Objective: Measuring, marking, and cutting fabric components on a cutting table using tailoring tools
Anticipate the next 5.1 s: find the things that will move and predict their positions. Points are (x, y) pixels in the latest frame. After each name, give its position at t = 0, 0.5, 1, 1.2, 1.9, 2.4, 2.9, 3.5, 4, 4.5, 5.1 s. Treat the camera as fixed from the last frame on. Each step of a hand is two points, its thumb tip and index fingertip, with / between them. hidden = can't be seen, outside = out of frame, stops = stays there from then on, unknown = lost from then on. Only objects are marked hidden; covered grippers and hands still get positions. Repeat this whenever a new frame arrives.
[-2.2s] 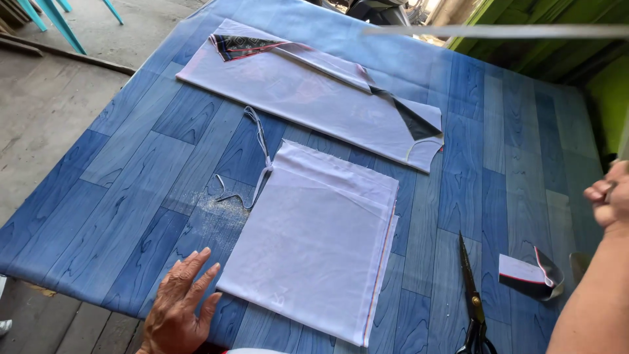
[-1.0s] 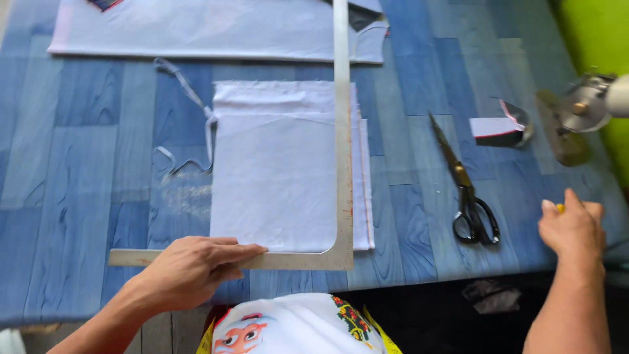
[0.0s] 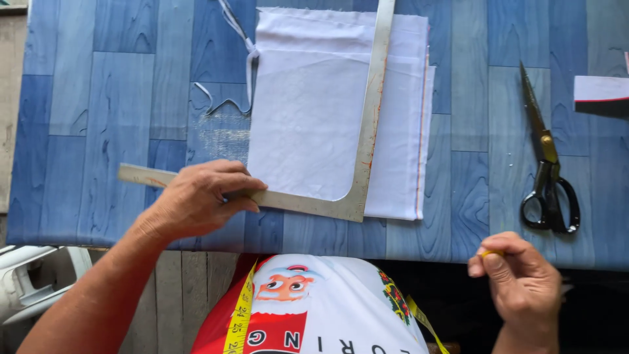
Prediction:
metal L-square ruler: (368, 138) (405, 154) (359, 203) (357, 199) (355, 203) (353, 200) stops
yellow tailor's chalk: (491, 255) (425, 247) (363, 239) (382, 262) (411, 250) (412, 230) (399, 221) (402, 223) (398, 222) (392, 218) (395, 217)
left hand: (255, 204)/(264, 188) (167, 187)/(190, 183) (261, 163)/(264, 156) (267, 157)/(272, 150) (267, 164)/(267, 156) stops
right hand: (491, 256)/(493, 244) (376, 183)/(363, 183) (368, 216)/(355, 213) (381, 240)/(375, 227) (401, 252)/(402, 238) (401, 232)/(411, 225) (394, 222)/(404, 218) (396, 226)/(404, 216) (394, 223)/(403, 217) (389, 218)/(395, 214) (391, 218)/(396, 213)

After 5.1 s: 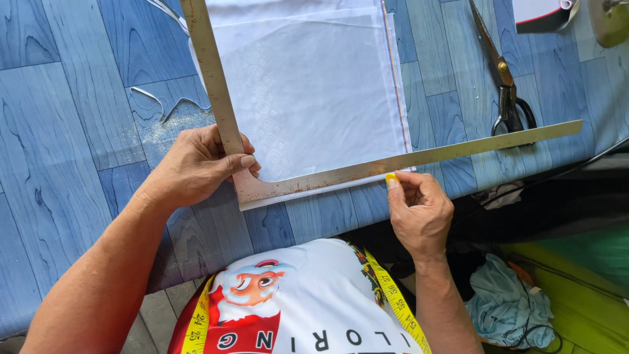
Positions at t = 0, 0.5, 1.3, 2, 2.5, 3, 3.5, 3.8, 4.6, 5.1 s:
metal L-square ruler: (352, 172) (354, 172) (357, 173) (393, 164) (389, 162) (403, 167) (414, 131) (391, 113) (369, 111) (364, 89)
yellow tailor's chalk: (391, 178) (386, 178) (384, 178) (400, 175) (426, 190) (458, 209) (435, 70) (406, 76) (396, 206) (405, 182)
left hand: (256, 161)/(255, 155) (256, 161)/(255, 155) (297, 158)/(283, 160) (372, 177)/(374, 171) (363, 172)/(368, 167) (382, 184)/(384, 170) (386, 222)/(393, 168) (351, 214)/(359, 199) (344, 197)/(347, 179) (370, 182)/(377, 112)
right hand: (392, 180)/(396, 174) (389, 181)/(391, 175) (388, 180)/(387, 183) (402, 178)/(405, 173) (408, 198)/(402, 195) (481, 233)/(458, 204) (441, 73)/(434, 66) (410, 79)/(407, 72) (397, 208)/(386, 181) (406, 187)/(407, 182)

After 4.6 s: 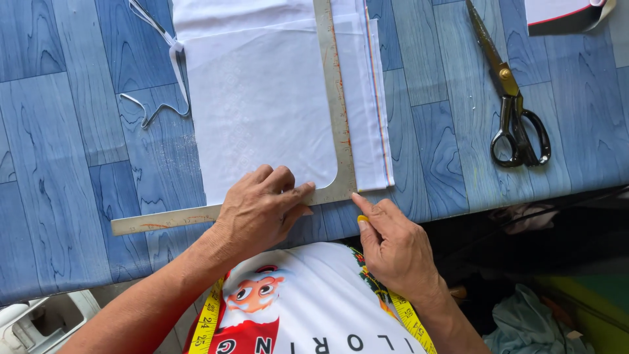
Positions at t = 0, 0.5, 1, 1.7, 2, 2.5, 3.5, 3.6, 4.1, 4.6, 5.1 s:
metal L-square ruler: (339, 118) (337, 95) (328, 78) (330, 93) (315, 96) (143, 97) (139, 86) stops
yellow tailor's chalk: (363, 218) (372, 194) (354, 169) (366, 73) (390, 160) (387, 178) (360, 158) (353, 145) (327, 95) (316, 86) (307, 50)
left hand: (310, 205)/(312, 187) (343, 191)/(348, 119) (342, 190)/(341, 116) (323, 201)/(321, 183) (269, 206)/(280, 196) (107, 171)/(123, 150) (346, 192)/(346, 185) (343, 190)/(346, 183) (342, 195)/(356, 183) (344, 193)/(355, 186) (341, 193)/(349, 188)
right hand: (364, 221)/(354, 192) (372, 200)/(374, 195) (363, 169)/(357, 165) (371, 67)/(369, 56) (392, 164)/(395, 155) (390, 186)/(389, 178) (361, 157)/(362, 153) (356, 146)/(355, 141) (326, 94)/(329, 87) (316, 80)/(320, 79) (304, 43)/(308, 45)

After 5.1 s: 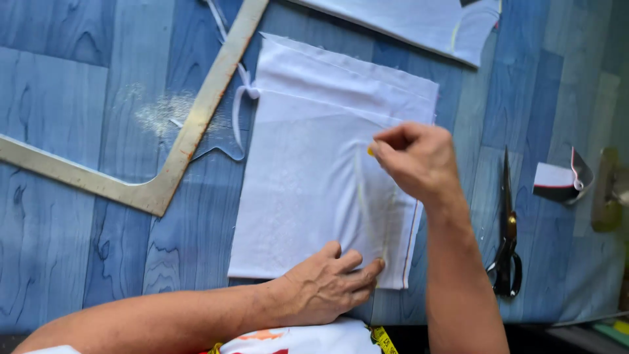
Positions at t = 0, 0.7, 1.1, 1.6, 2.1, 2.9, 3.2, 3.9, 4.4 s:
metal L-square ruler: (197, 123) (197, 123) (197, 123) (197, 123) (206, 117) (250, 222) (241, 205) (239, 202) (235, 204)
yellow tailor's chalk: (371, 150) (410, 119) (463, 215) (509, 300) (469, 274) (439, 278) (439, 277) stops
left hand: (359, 293)/(364, 286) (362, 308)/(362, 300) (349, 289)/(366, 279) (248, 309)/(261, 290) (113, 215)/(148, 178) (205, 311)/(220, 288) (201, 290)/(214, 270) (200, 282)/(213, 267) (204, 286)/(212, 267)
right hand: (373, 145)/(373, 145) (409, 109)/(414, 100) unknown

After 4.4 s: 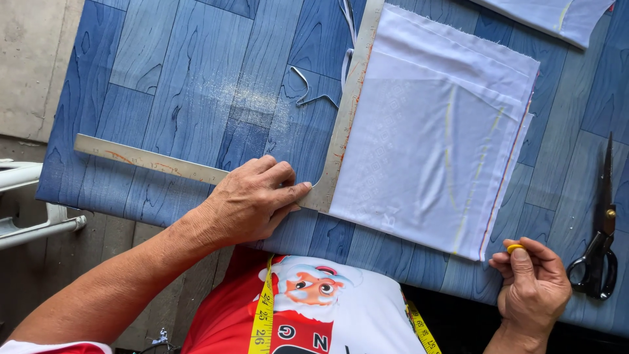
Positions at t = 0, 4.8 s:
metal L-square ruler: (342, 128) (383, 84)

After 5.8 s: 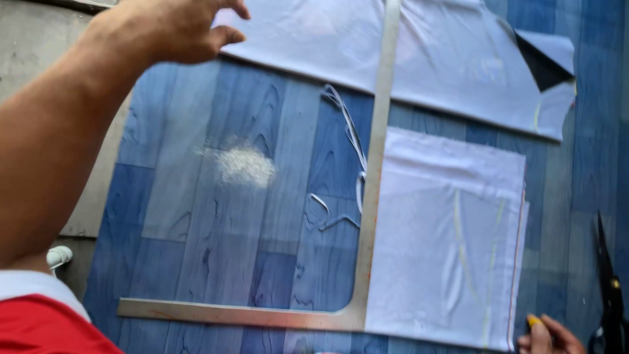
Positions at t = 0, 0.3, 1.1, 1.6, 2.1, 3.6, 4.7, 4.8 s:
yellow tailor's chalk: (534, 321) (533, 325) (533, 333) (531, 335) (528, 329) stops
left hand: (239, 41)/(244, 19) (312, 317)/(315, 306) (313, 328)/(327, 321) (317, 330)/(328, 324) (317, 329)/(326, 322) (311, 329)/(321, 313) (309, 320)/(322, 313) (311, 321)/(323, 312)
right hand: (537, 321)/(538, 316) (541, 324)/(541, 320) (539, 333)/(541, 328) (536, 336)/(539, 331) (534, 331)/(537, 326) (532, 326)/(535, 322) stops

